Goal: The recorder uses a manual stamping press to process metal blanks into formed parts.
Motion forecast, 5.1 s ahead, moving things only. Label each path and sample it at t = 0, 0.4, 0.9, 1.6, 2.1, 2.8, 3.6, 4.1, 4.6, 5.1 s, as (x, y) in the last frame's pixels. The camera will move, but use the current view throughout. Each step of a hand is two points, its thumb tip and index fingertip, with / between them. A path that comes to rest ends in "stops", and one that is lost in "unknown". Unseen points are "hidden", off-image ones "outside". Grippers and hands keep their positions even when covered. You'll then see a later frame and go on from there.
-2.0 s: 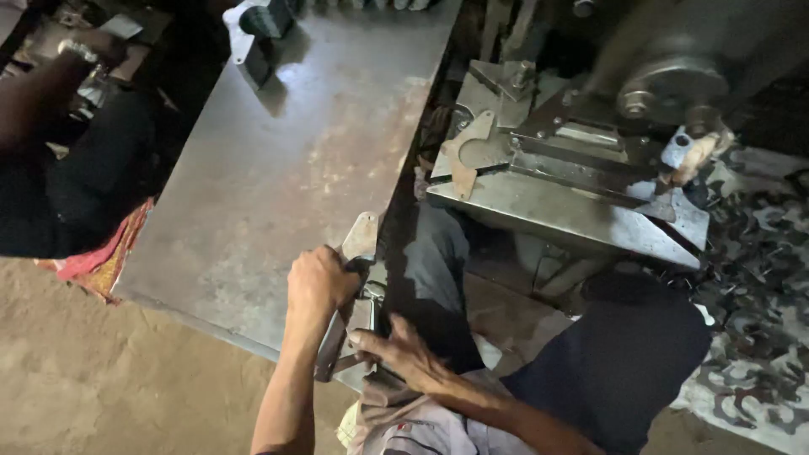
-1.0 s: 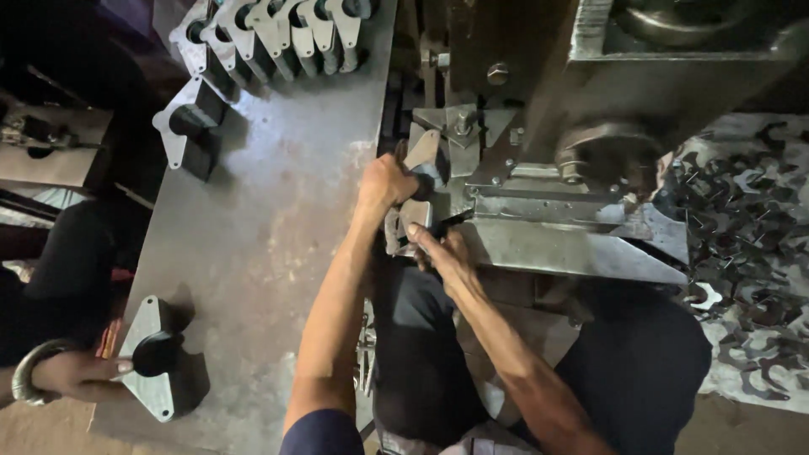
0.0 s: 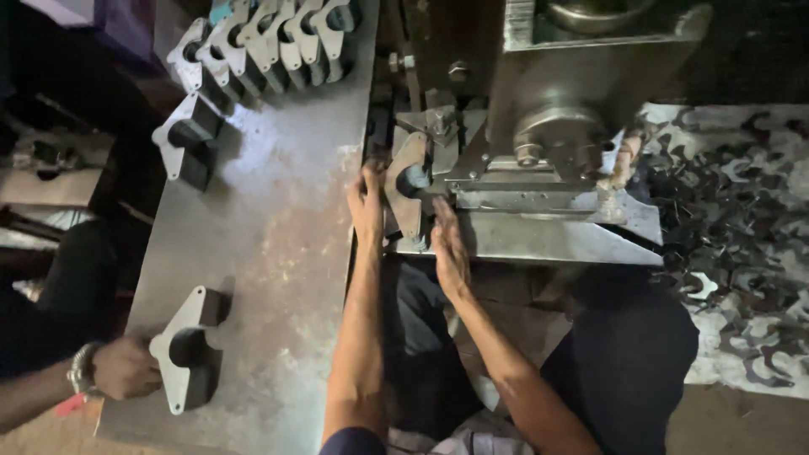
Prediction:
stack of flat metal blanks: (406, 187) (413, 187) (414, 191) (401, 212) (400, 207) (397, 200) stops
rusty metal blank: hidden hidden hidden (393, 190) (393, 186) (488, 207) (482, 213) (489, 234) (538, 205) (538, 196)
left hand: (370, 169)/(379, 162) (375, 184)/(395, 167) (393, 184)/(399, 175) (393, 186)/(375, 194) (390, 179)/(391, 187) (477, 219)/(484, 239) (475, 240)/(468, 232) (473, 210)/(473, 210) (485, 248)/(488, 247) (384, 192)/(351, 199)
right hand: (434, 230)/(437, 204) (428, 234)/(439, 200) (416, 234)/(431, 200) (461, 288)/(463, 254) (450, 306)/(445, 281) (505, 229)/(498, 241) (523, 216)/(491, 236) (568, 237)/(525, 218) (532, 230)/(523, 225) (523, 233)/(519, 227)

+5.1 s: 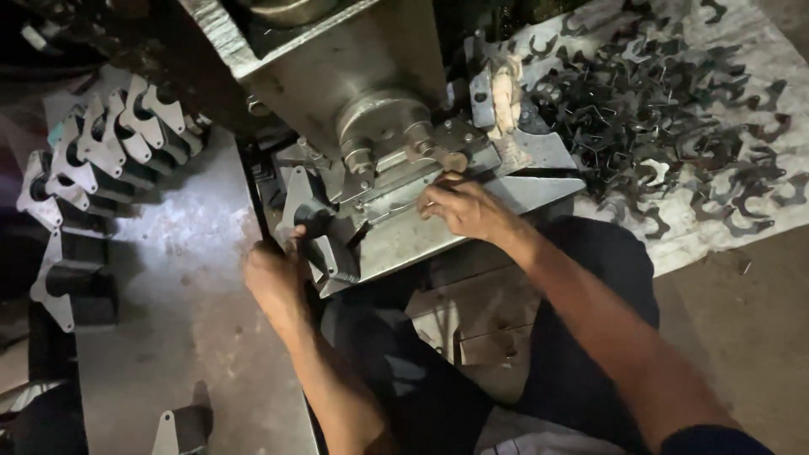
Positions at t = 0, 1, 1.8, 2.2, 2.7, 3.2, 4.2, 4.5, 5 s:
rusty metal blank: (430, 168) (443, 149) hidden hidden hidden hidden hidden hidden hidden
grey metal blank: (296, 217) (397, 213) (394, 195) (397, 196) (401, 216) (427, 170) (441, 165) (520, 154) hidden
grey metal blank: hidden hidden hidden hidden hidden hidden (388, 239) (393, 204) (389, 197)
left hand: (294, 225)/(267, 245) (399, 213)/(397, 220) (395, 210)/(393, 222) (407, 224)/(384, 204) (396, 203)/(400, 198) (385, 232)/(387, 227) (369, 236)/(374, 245) (380, 198)/(387, 218) (364, 196)/(378, 219)
right hand: (433, 206)/(426, 204) (473, 161)/(465, 145) (422, 213)/(421, 225) (446, 190)/(421, 235) (447, 233)/(440, 234) (430, 206)/(420, 203) (463, 165)/(456, 154) (558, 114)/(513, 131) (414, 213)/(411, 226)

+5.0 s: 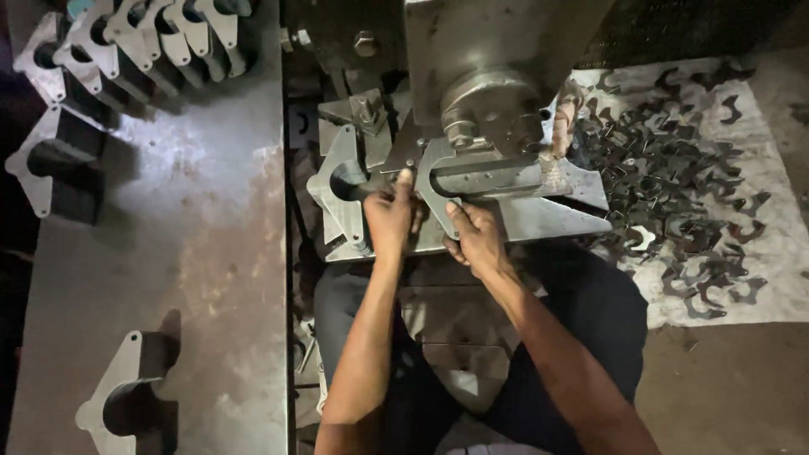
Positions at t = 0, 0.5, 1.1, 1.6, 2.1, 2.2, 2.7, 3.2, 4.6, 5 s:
grey metal blank: (430, 185) (426, 184) (439, 183) (447, 209) (481, 167) (480, 170) (485, 168) (514, 171) hidden hidden
grey metal blank: hidden hidden hidden hidden hidden hidden (325, 174) (432, 216) (450, 190) (466, 186)
left hand: (407, 176)/(412, 203) (425, 212)/(419, 218) (428, 225)/(418, 195) (422, 191)/(426, 187) (409, 219)/(411, 212) (380, 206)/(382, 198) (320, 179)/(300, 201) (424, 210)/(420, 226) (431, 210)/(429, 185) (448, 214)/(457, 203)
right hand: (449, 208)/(441, 219) (448, 205)/(441, 220) (484, 184)/(452, 218) (502, 208)/(479, 207) (472, 207)/(464, 199) (476, 206)/(463, 199) (473, 203)/(466, 185) (538, 186)/(532, 169) (489, 190)/(475, 197) (467, 228)/(459, 223)

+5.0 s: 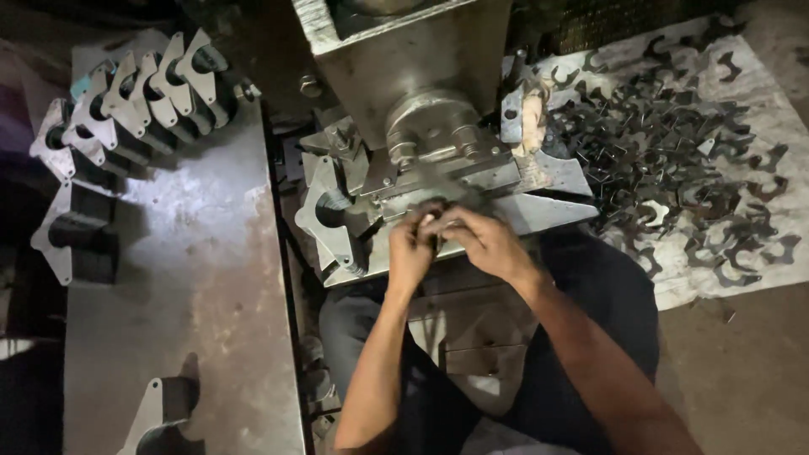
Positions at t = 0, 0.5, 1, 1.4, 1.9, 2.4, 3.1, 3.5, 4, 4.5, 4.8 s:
grey metal blank: (442, 192) (454, 175) (463, 170) (490, 161) hidden hidden hidden hidden hidden hidden hidden
grey metal blank: hidden hidden (315, 198) (395, 228) (415, 204) (407, 202) (417, 209) (449, 172) (447, 168) (459, 163) (475, 162)
grey metal blank: hidden hidden hidden hidden hidden hidden hidden hidden hidden (308, 204) (344, 221)
left hand: (432, 221)/(439, 210) (372, 231)/(370, 221) (318, 205)/(302, 231) (377, 221)/(363, 224) (401, 192)/(401, 216) (402, 222)/(396, 229) (398, 199)/(399, 193) (428, 227)/(435, 224) (367, 226)/(367, 215) (306, 214)/(292, 235) (331, 224)/(316, 223)
right hand: (449, 232)/(440, 228) (458, 211)/(441, 203) (452, 202)/(446, 183) (507, 174)/(497, 152) (450, 220)/(439, 231) (430, 211)/(426, 221) (474, 203)/(451, 206) (435, 213)/(430, 208) (431, 215)/(427, 209) (439, 195)/(469, 149) (490, 171)/(491, 165)

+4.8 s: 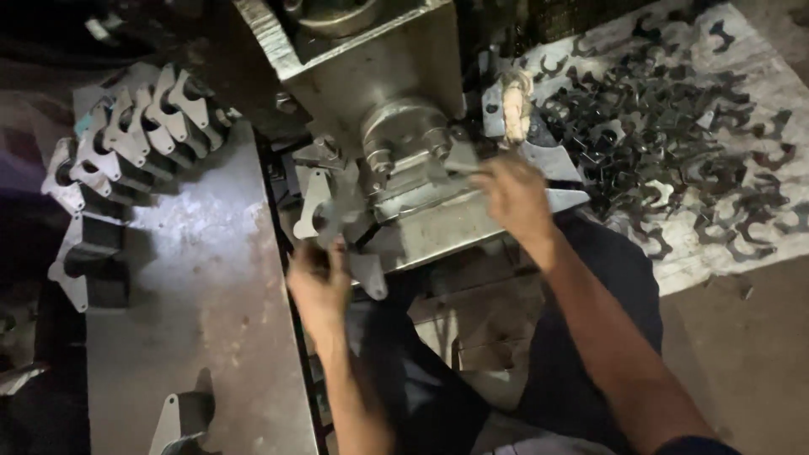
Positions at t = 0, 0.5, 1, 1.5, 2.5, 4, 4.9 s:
grey metal blank: (346, 238) (408, 207) (405, 207) (406, 210) (425, 211) (465, 174) hidden
grey metal blank: hidden hidden hidden hidden hidden (314, 226) (354, 242)
left hand: (335, 242)/(321, 243) (398, 203)/(397, 222) (401, 218)/(401, 228) (401, 237)/(397, 237) (419, 217)/(423, 198) (308, 238)/(304, 252) (342, 234)/(327, 243)
right hand: (483, 176)/(483, 170) (451, 211)/(439, 228) (429, 223)/(424, 233) (427, 220)/(423, 231) (449, 247)/(445, 254) (464, 193)/(468, 166) (425, 253)/(414, 270)

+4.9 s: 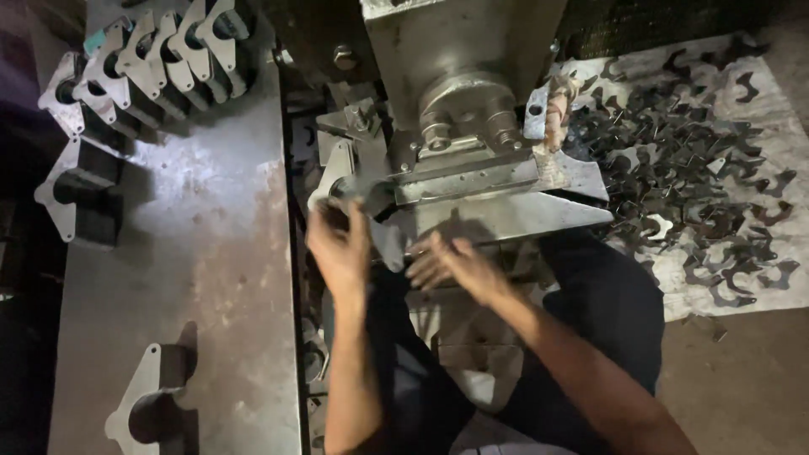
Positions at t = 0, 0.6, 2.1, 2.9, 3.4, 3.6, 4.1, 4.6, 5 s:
grey metal blank: (369, 217) (423, 186) (437, 194) (477, 159) (482, 165) (497, 158) (573, 136) hidden hidden
grey metal blank: hidden hidden hidden hidden (326, 185) (326, 189) (426, 207) (424, 199) (422, 186)
left hand: (358, 207)/(340, 213) (419, 207)/(421, 208) (425, 192)/(430, 186) (388, 210)/(386, 210) (325, 192)/(307, 219) (324, 193)/(313, 207) (412, 202)/(414, 212) (410, 183)/(412, 205) (426, 214)/(422, 228)
right hand: (438, 242)/(421, 258) (441, 206)/(437, 227) (469, 223)/(464, 226) (468, 202)/(466, 190) (468, 203)/(464, 192) (472, 193)/(489, 162) (593, 132)/(571, 134) (444, 218)/(436, 229) (448, 207)/(442, 224)

